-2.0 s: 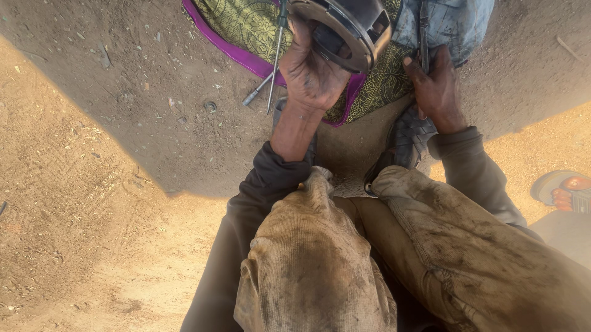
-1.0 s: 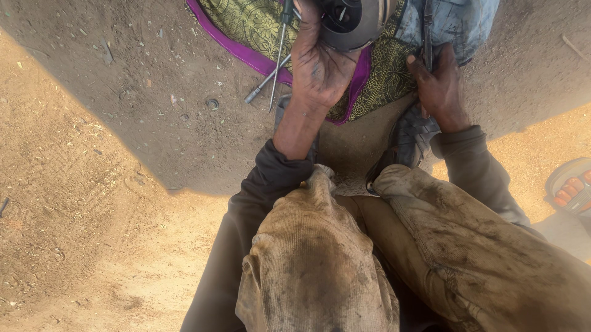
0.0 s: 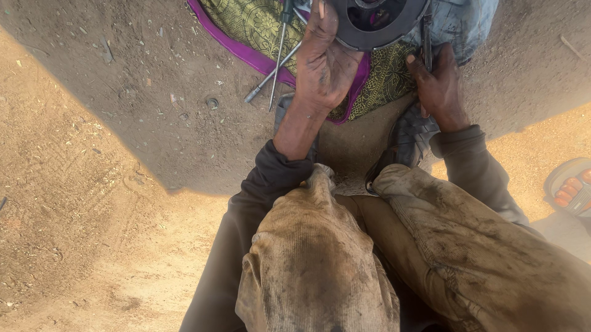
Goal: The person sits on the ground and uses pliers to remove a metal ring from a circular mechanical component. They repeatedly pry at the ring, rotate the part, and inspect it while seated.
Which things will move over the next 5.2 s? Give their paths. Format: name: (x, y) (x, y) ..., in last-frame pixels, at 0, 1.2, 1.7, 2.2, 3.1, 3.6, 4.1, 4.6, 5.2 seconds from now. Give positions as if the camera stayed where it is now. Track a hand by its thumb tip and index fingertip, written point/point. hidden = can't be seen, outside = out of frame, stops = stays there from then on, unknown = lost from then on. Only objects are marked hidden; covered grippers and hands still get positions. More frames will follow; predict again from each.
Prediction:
round metal clutch hub with holes: (377, 9) (397, 20) (399, 25) (397, 25) (403, 26) (406, 24) (408, 26) (426, 25) (494, 74)
red-handled pliers: (427, 44) hidden hidden hidden (441, 49) stops
left hand: (326, 20)/outside (364, 32)/(362, 7) (361, 35)/outside (361, 38)/outside (372, 48)/(366, 3) (354, 41)/outside (337, 33)/outside (384, 42)/outside (418, 90)/(416, 39)
right hand: (409, 57)/(429, 62) (377, 82)/(416, 43) (374, 101)/(409, 41) (385, 104)/(416, 52) (384, 102)/(411, 50) (492, 50)/(523, 33) (473, 54)/(505, 37) (469, 75)/(505, 3) (553, 55)/(497, 34)

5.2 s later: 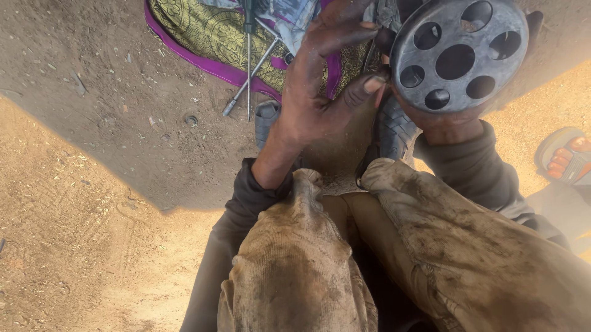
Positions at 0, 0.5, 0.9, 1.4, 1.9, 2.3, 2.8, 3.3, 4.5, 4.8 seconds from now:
round metal clutch hub with holes: (458, 56) (455, 64) (454, 67) (458, 61) (466, 64) (464, 63) (465, 64) (465, 64) (382, 46) (368, 43)
left hand: (376, 87)/(363, 38) (373, 77)/(360, 32) (360, 68)/(350, 26) (323, 42)/outside (319, 39)/outside (321, 37)/outside (324, 41)/outside (332, 42)/outside (348, 93)/(355, 37) (306, 79)/(326, 27)
right hand: (514, 29)/(452, 16) (496, 39)/(428, 24) (534, 28)/(461, 27) (542, 14)/outside (549, 36)/(472, 23) (529, 36)/(457, 8) (522, 37)/outside (512, 37)/(457, 13) (450, 67)/(440, 4) (429, 72)/outside

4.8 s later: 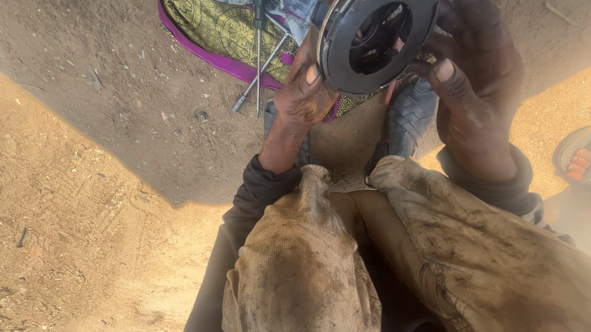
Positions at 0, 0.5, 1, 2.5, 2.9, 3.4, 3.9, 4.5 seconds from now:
round metal clutch hub with holes: (377, 39) (370, 39) (370, 40) (411, 53) (413, 56) (407, 49) (393, 25) (381, 29)
left hand: (314, 76)/(335, 24) (301, 71)/(328, 27) (301, 76)/(328, 27) (347, 91)/(363, 17) (348, 98)/(371, 29) (336, 71)/(354, 20) (325, 46)/(341, 10) (312, 51)/(333, 16)
right hand: (438, 67)/outside (430, 74)/outside (424, 76)/outside (422, 48)/outside (401, 53)/outside (443, 34)/outside (485, 26)/outside (505, 16)/(477, 37)

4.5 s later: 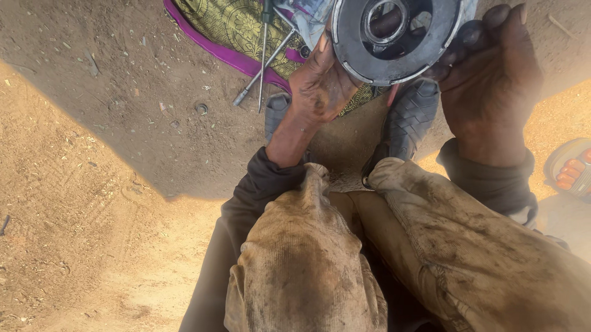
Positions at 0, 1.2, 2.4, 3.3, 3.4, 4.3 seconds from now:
round metal clutch hub with holes: (395, 28) (401, 35) (362, 18) (352, 20) stops
red-handled pliers: (392, 95) (392, 95) (392, 95) (415, 44) (419, 54) (374, 37)
left hand: (324, 46)/(347, 11) (327, 48)/(351, 11) (351, 15)/outside (337, 4)/(334, 5) unknown
right hand: (521, 22)/(491, 41) (434, 65)/outside (385, 67)/(431, 16) (409, 62)/(413, 47) (420, 72)/(421, 48) (381, 52)/(386, 48)

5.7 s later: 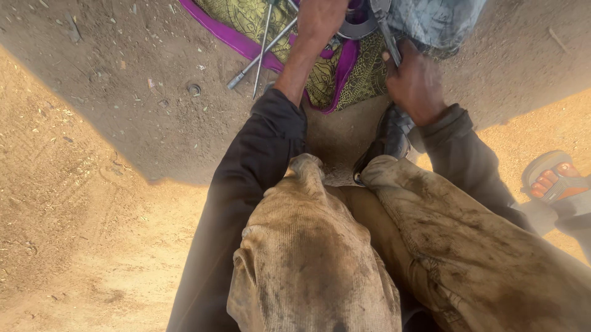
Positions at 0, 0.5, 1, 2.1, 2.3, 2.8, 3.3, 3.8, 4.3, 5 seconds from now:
round metal clutch hub with holes: (358, 14) (359, 16) (367, 9) (394, 9) (398, 7) (399, 4) outside outside outside (384, 5)
red-handled pliers: (387, 30) (395, 31) (454, 26) (467, 26) (465, 26) (464, 26) (452, 29) (422, 20) (415, 43) (441, 41)
left hand: outside/(341, 2) (343, 4)/(341, 7) outside/(336, 1) outside outside outside (362, 11)/outside outside outside outside
right hand: (389, 49)/(394, 47) (396, 45)/(404, 37) (435, 45)/(432, 45) (446, 42)/(443, 42) (444, 44)/(442, 47) (444, 46)/(443, 54) (459, 54)/(480, 40) (447, 36)/(463, 33) (430, 56)/(442, 44) (415, 65)/(453, 18)

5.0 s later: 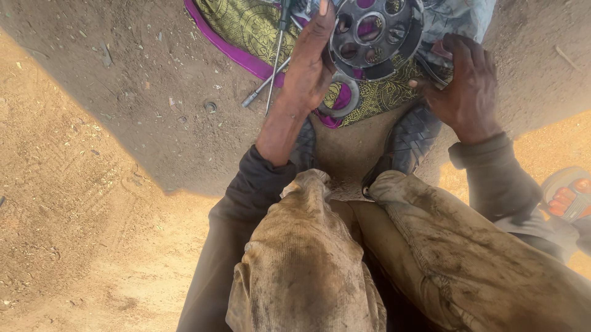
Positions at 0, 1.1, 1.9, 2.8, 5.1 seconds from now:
round metal clutch hub with holes: (375, 32) (464, 44) (469, 57) (458, 51) hidden
red-handled pliers: (434, 63) hidden hidden hidden (427, 85)
left hand: (323, 15)/(351, 2) (390, 31)/(396, 7) (399, 36)/(399, 18) (390, 28)/(392, 15) unknown
right hand: (410, 85)/(445, 42) (506, 59)/(506, 28) (466, 89)/(487, 32) (469, 67)/(497, 26) (420, 123)/(437, 100)

